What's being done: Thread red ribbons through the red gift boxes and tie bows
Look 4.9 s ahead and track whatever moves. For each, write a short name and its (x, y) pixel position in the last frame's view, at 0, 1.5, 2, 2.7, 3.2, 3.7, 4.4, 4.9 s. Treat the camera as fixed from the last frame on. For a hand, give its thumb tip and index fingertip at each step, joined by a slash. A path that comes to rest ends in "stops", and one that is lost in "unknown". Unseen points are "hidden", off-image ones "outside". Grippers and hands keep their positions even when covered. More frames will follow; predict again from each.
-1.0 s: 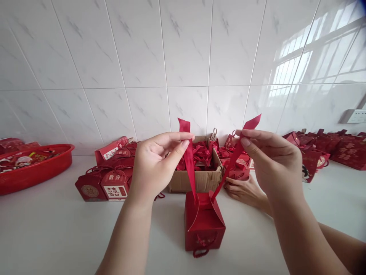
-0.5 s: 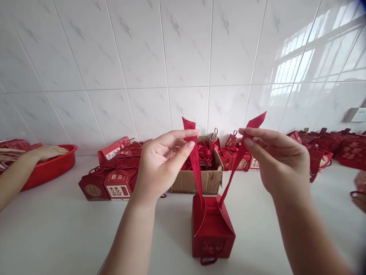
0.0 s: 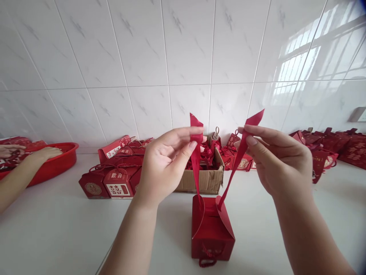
small red gift box with cord handle: (212, 231) (216, 233) (216, 233) (222, 243) (213, 237) (213, 234) stops
red satin ribbon: (200, 199) (217, 158) (216, 163) (213, 148) (212, 212) (212, 214) (211, 214) (209, 215)
left hand: (198, 143)/(203, 130) (216, 157)/(220, 153) (220, 162)/(215, 173) (208, 156)/(207, 148) (134, 217)/(139, 212) (194, 208)/(190, 198) (199, 218)/(194, 208) (199, 218)/(197, 203)
right hand: (249, 141)/(249, 129) (226, 153)/(220, 157) (223, 165)/(219, 169) (231, 151)/(223, 153) (294, 217)/(296, 226) (226, 197)/(234, 204) (214, 204)/(230, 208) (216, 204)/(210, 199)

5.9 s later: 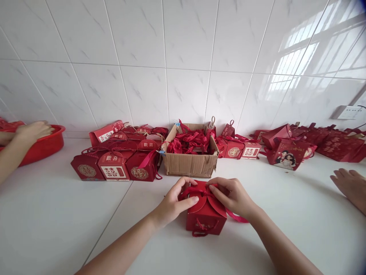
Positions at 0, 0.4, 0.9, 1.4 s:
left hand: (199, 197)/(196, 186) (199, 198)/(193, 187) (195, 195)/(189, 189) (195, 192)/(186, 199)
right hand: (211, 187)/(206, 190) (211, 183)/(218, 188) (221, 199)/(228, 208) (224, 204)/(228, 206)

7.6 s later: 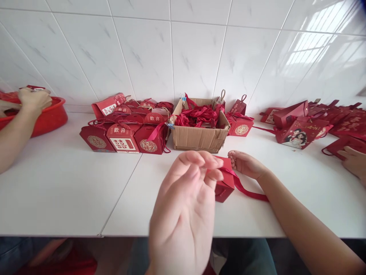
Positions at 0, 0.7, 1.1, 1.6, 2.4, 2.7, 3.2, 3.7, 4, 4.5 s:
small red gift box with cord handle: (222, 180) (222, 180) (222, 180) (222, 180) (214, 171) (214, 171) (217, 172) stops
red satin ribbon: (225, 170) (219, 170) (216, 169) (212, 168) (214, 165) (213, 163) (216, 164) (215, 161) stops
left hand: (199, 163)/(216, 167) (198, 144)/(201, 140) (209, 142)/(205, 142) (200, 148)/(194, 143) (205, 156)/(194, 168) (201, 159)/(189, 168) (204, 161)/(194, 169) (206, 162)/(196, 171) stops
right hand: (231, 153)/(230, 156) (225, 155)/(226, 159) (226, 155)/(224, 159) (226, 159)/(233, 171) (230, 158)/(235, 166) (229, 159)/(234, 166) (236, 158)/(235, 173) (232, 146)/(233, 159) (225, 151)/(222, 160) (224, 154)/(217, 156)

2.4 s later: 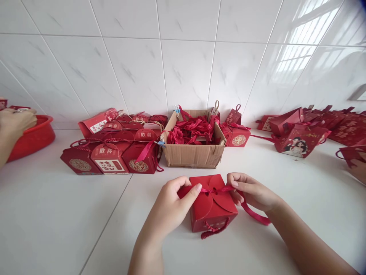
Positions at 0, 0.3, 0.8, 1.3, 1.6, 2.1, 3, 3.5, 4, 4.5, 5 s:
small red gift box with cord handle: (212, 203) (212, 202) (216, 203) (214, 208) (216, 207) (216, 208) (241, 215) (237, 213) (230, 215) (226, 213) (219, 214)
red satin ribbon: (212, 191) (210, 189) (215, 190) (213, 188) (213, 187) (214, 188) (223, 180) (224, 174) (215, 178) (212, 181) (210, 184)
left hand: (201, 183)/(189, 197) (197, 184)/(183, 197) (200, 188)/(188, 199) (203, 190)/(191, 201) (205, 190)/(192, 201) (205, 190)/(193, 201) (222, 179)/(224, 184) (227, 150)/(220, 152) (214, 176)/(210, 184) (213, 184)/(210, 187) (206, 184)/(207, 188)
right hand: (229, 181)/(236, 190) (229, 183)/(235, 189) (237, 182)/(237, 198) (231, 170)/(233, 185) (223, 176)/(221, 186) (222, 181)/(215, 182) (221, 178)/(227, 175) (224, 175)/(227, 174) (221, 180)/(215, 177) (219, 183)/(210, 181) (216, 186)/(213, 195)

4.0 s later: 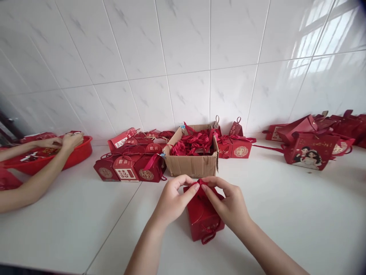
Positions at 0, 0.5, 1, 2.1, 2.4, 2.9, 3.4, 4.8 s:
small red gift box with cord handle: (204, 214) (202, 213) (199, 215) (188, 227) (184, 229) (183, 226) (178, 228) (184, 221)
red satin ribbon: (200, 184) (197, 187) (196, 190) (193, 198) (190, 204) (188, 201) (185, 201) (189, 198)
left hand: (198, 183)/(196, 190) (198, 190)/(196, 192) (194, 190)/(194, 193) (185, 198)/(189, 201) (184, 199)/(189, 203) (184, 202)/(186, 207) (182, 202)/(182, 207) (185, 199)/(190, 201)
right hand: (204, 186)/(201, 183) (202, 189)/(196, 187) (199, 191)/(199, 200) (200, 190)/(198, 191) (195, 203)/(193, 193) (199, 200)/(188, 198) (201, 195)/(184, 195) (199, 194)/(190, 195)

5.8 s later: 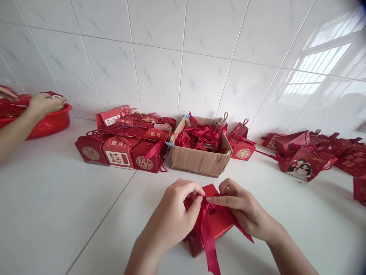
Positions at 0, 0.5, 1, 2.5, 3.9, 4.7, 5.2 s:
left hand: (199, 196)/(204, 201) (195, 195)/(199, 200) (194, 201)/(197, 205) (195, 185)/(198, 193) (210, 196)/(196, 202) (212, 197)/(197, 207) (212, 199)/(204, 204)
right hand: (230, 199)/(207, 202) (229, 201)/(209, 207) (229, 204)/(207, 208) (232, 214)/(208, 214) (222, 190)/(221, 189) (224, 191)/(226, 193) (227, 182)/(225, 191)

